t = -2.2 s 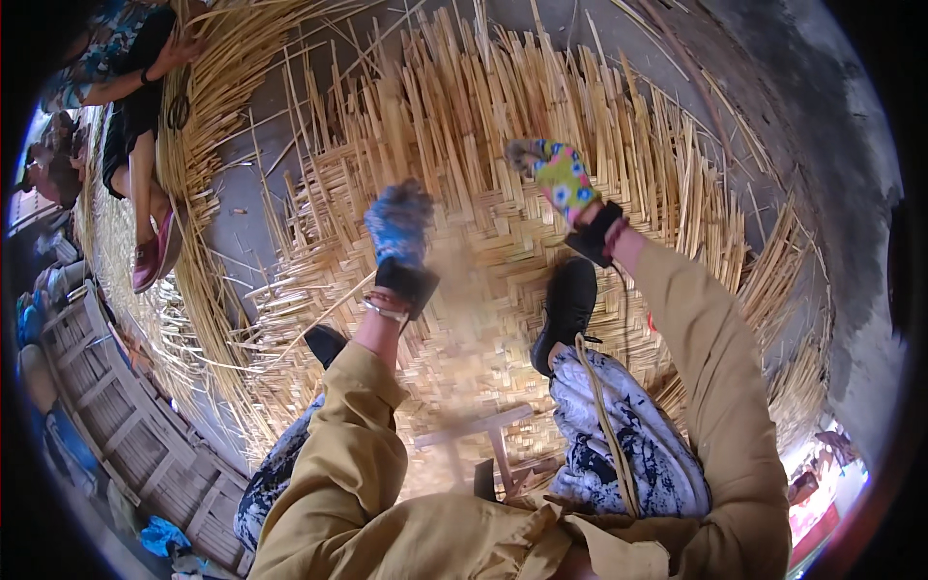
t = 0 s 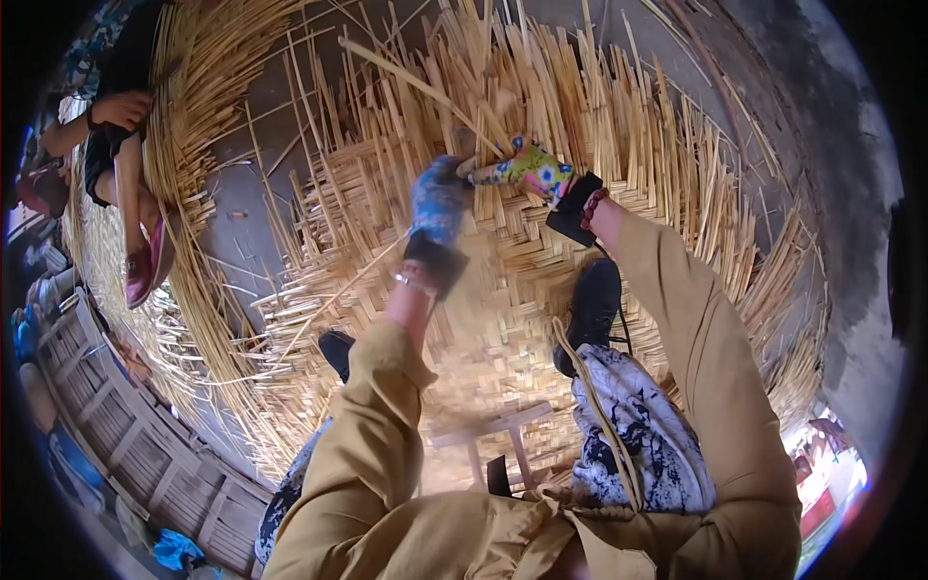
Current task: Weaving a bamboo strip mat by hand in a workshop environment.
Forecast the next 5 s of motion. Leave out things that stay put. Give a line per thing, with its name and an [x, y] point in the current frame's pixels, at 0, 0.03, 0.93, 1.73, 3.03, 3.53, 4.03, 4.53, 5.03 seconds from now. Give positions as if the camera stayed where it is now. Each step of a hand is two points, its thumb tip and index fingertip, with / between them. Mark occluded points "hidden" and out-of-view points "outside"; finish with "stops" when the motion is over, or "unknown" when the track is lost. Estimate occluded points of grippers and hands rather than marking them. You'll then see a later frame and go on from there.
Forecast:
long thin bamboo strip: [331, 302] [331, 302] [306, 241] [322, 242] [328, 248] [310, 231] [292, 236] [299, 268] [339, 243]
left hand: [459, 169]/[466, 160] [468, 170]/[476, 161] [454, 192]/[451, 184] [511, 164]/[496, 165] [511, 172]/[504, 166] [497, 185]/[503, 174] [446, 192]/[438, 183] [462, 206]/[453, 200] [561, 191]/[555, 180]
right hand: [497, 163]/[487, 156] [499, 161]/[488, 154] [523, 145]/[533, 115] [514, 195]/[529, 168] [517, 202]/[511, 186] [568, 183]/[566, 164] [566, 182]/[564, 175] [555, 194]/[551, 187] [600, 198]/[599, 191]

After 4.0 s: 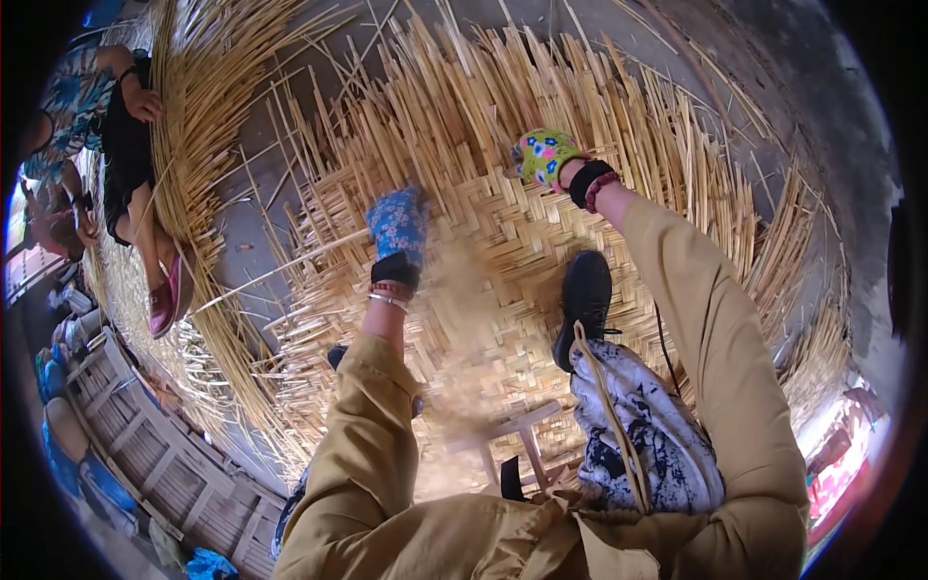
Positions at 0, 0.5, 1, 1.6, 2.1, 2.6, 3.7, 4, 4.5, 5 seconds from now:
long thin bamboo strip: [297, 261] [307, 289] [338, 263] [346, 256] stops
left hand: [424, 204]/[416, 196] [440, 215]/[433, 210] [535, 187]/[528, 177] [525, 168]/[512, 177] [531, 179]/[522, 171] [571, 170]/[576, 157] [572, 155]/[564, 160] [584, 159]/[576, 150] [545, 202]/[531, 157] [552, 221]/[537, 173]
right hand: [539, 177]/[537, 171] [529, 191]/[525, 185] [575, 188]/[574, 181] [543, 144]/[550, 130] [582, 134]/[566, 121] [601, 163]/[594, 153] [575, 147]/[591, 144] [583, 145]/[598, 153] [571, 161]/[591, 140] [578, 171]/[600, 148]

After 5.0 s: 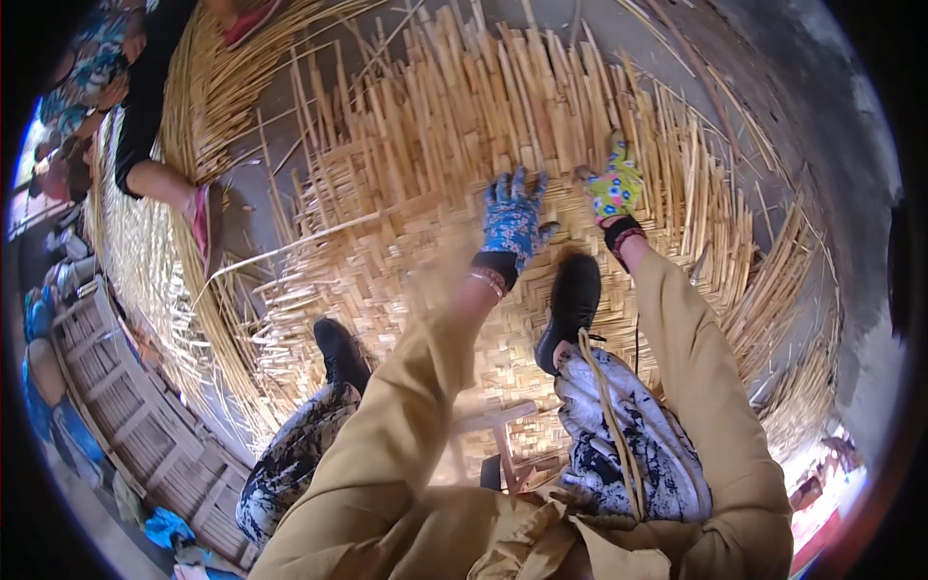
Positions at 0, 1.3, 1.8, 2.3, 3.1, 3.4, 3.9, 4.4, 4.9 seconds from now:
red-handled scissors: [697, 267] [662, 328] [335, 245] [297, 257] [453, 310] stops
long thin bamboo strip: [319, 235] [250, 282] [183, 325] [172, 339] [254, 355] stops
short bamboo strip piece: hidden hidden hidden hidden [367, 200] [349, 221] [395, 107] [413, 107] [340, 158]
left hand: [551, 221]/[542, 172] [367, 223]/[355, 228] [276, 263]/[274, 262] [273, 270]/[276, 268] [392, 211]/[389, 208] [392, 193]/[386, 181] [407, 190]/[406, 173] [423, 182]/[417, 165] [412, 187]/[414, 168]
right hand: [583, 176]/[607, 157] [661, 308]/[671, 295] [357, 246]/[340, 220] [308, 258]/[309, 245] [444, 196]/[437, 181] [438, 203]/[440, 196] [438, 180]/[442, 178] [444, 183]/[457, 167] [444, 195]/[446, 182]

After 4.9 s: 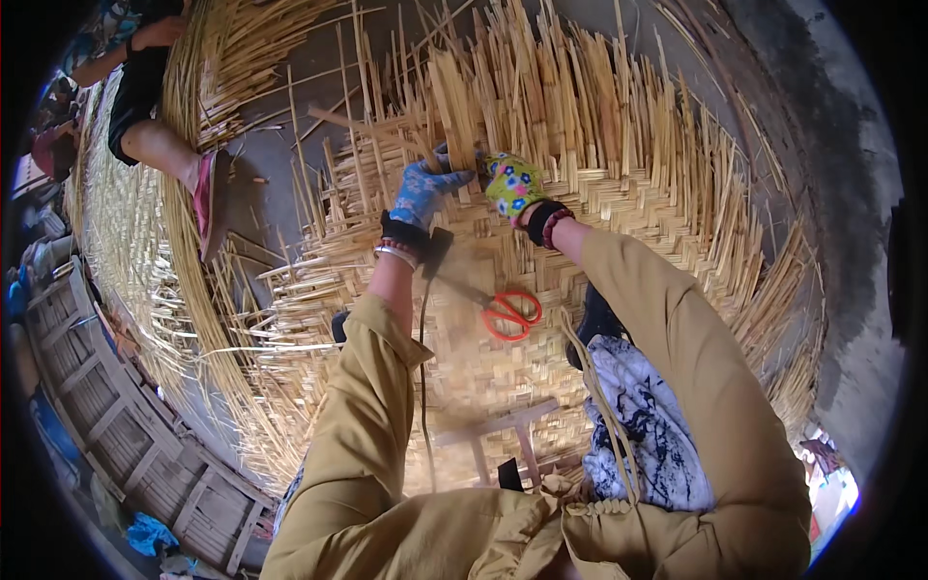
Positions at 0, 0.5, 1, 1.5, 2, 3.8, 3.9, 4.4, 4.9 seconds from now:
long thin bamboo strip: [276, 347] [276, 347] [276, 347] [276, 347] [276, 347] [310, 356] [302, 354] [331, 345] [322, 281]
short bamboo strip piece: [380, 135] [353, 212] hidden hidden hidden hidden hidden hidden hidden
left hand: [469, 174]/[469, 154] [428, 194]/[425, 185] [395, 176]/[392, 164] [409, 193]/[389, 145] [415, 180]/[408, 169] [399, 320]/[395, 304] [409, 341]/[399, 319] [451, 309]/[453, 299] [508, 266]/[505, 246]
right hand: [490, 186]/[491, 173] [485, 191]/[469, 163] [428, 195]/[427, 191] [427, 185]/[432, 180] [428, 181]/[435, 175] [574, 293]/[571, 270] [571, 293]/[568, 273] [504, 311]/[496, 295] [559, 282]/[557, 264]

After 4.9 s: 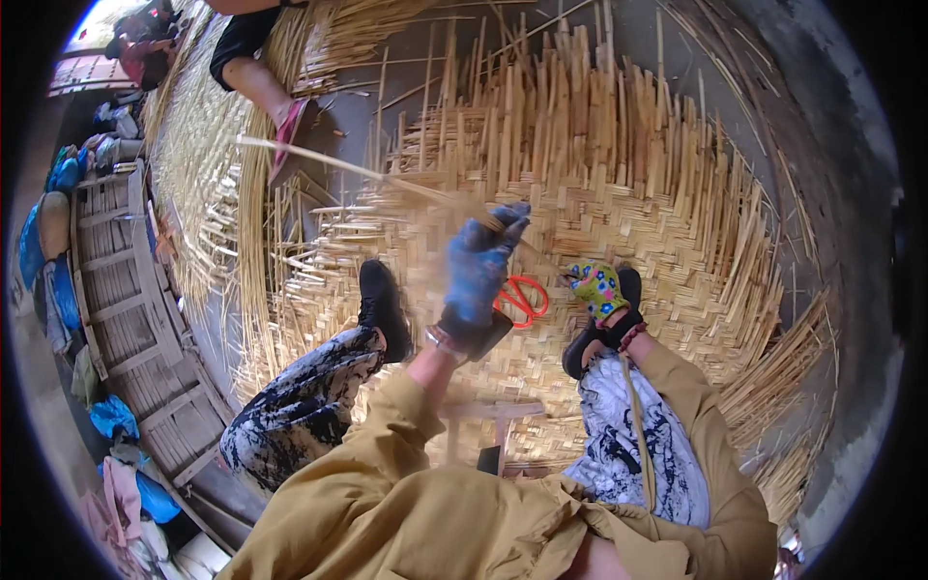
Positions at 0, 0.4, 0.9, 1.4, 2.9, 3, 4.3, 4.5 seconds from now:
long thin bamboo strip: [370, 174] [785, 282] [720, 281] [716, 277] hidden hidden hidden hidden
small bunch of bamboo strips: hidden hidden [744, 371] [736, 389] [750, 383] [778, 352] [157, 332] [264, 274]
left hand: [517, 226]/[519, 212] [623, 288]/[643, 273] [592, 273]/[593, 261] [576, 275]/[593, 252] [674, 417]/[700, 377] [725, 514]/[768, 455] outside [249, 571]/[271, 555]
right hand: [573, 284]/[576, 270] [616, 307]/[609, 291] [687, 408]/[687, 410] [685, 420]/[685, 424] [688, 466]/[692, 451] [683, 530]/[702, 511] outside/[438, 571] [485, 513]/[471, 479]

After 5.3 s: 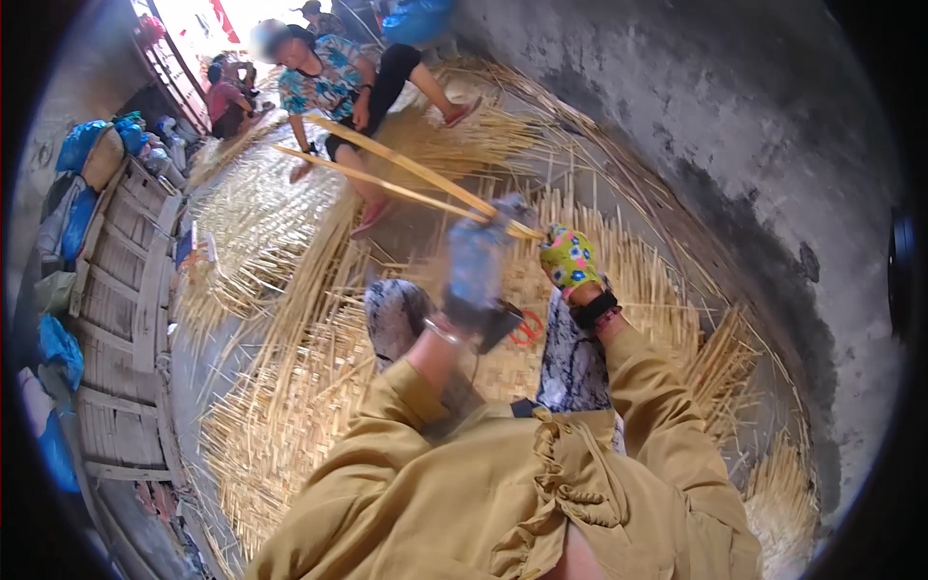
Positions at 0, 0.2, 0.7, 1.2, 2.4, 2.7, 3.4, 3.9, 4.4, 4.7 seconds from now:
small bunch of bamboo strips: [428, 186] [421, 182] [449, 213] [459, 244] [444, 223] [461, 240] [504, 178] [528, 230] [585, 250] [584, 236]
left hand: [510, 216]/[514, 201] [515, 219]/[516, 206] [475, 203]/[482, 194] [456, 222]/[463, 213] [506, 255]/[513, 249] [478, 232]/[488, 225] [546, 222]/[547, 219] [551, 251]/[552, 251] [556, 264]/[563, 256] [562, 287]/[565, 283]
right hand: [548, 250]/[550, 249] [543, 241]/[544, 241] [560, 240]/[547, 238] [527, 285]/[524, 279] [529, 323]/[527, 318] [542, 315]/[536, 306] [662, 267]/[655, 257] [559, 290]/[553, 288] [572, 282]/[569, 281] [568, 262]/[570, 263]

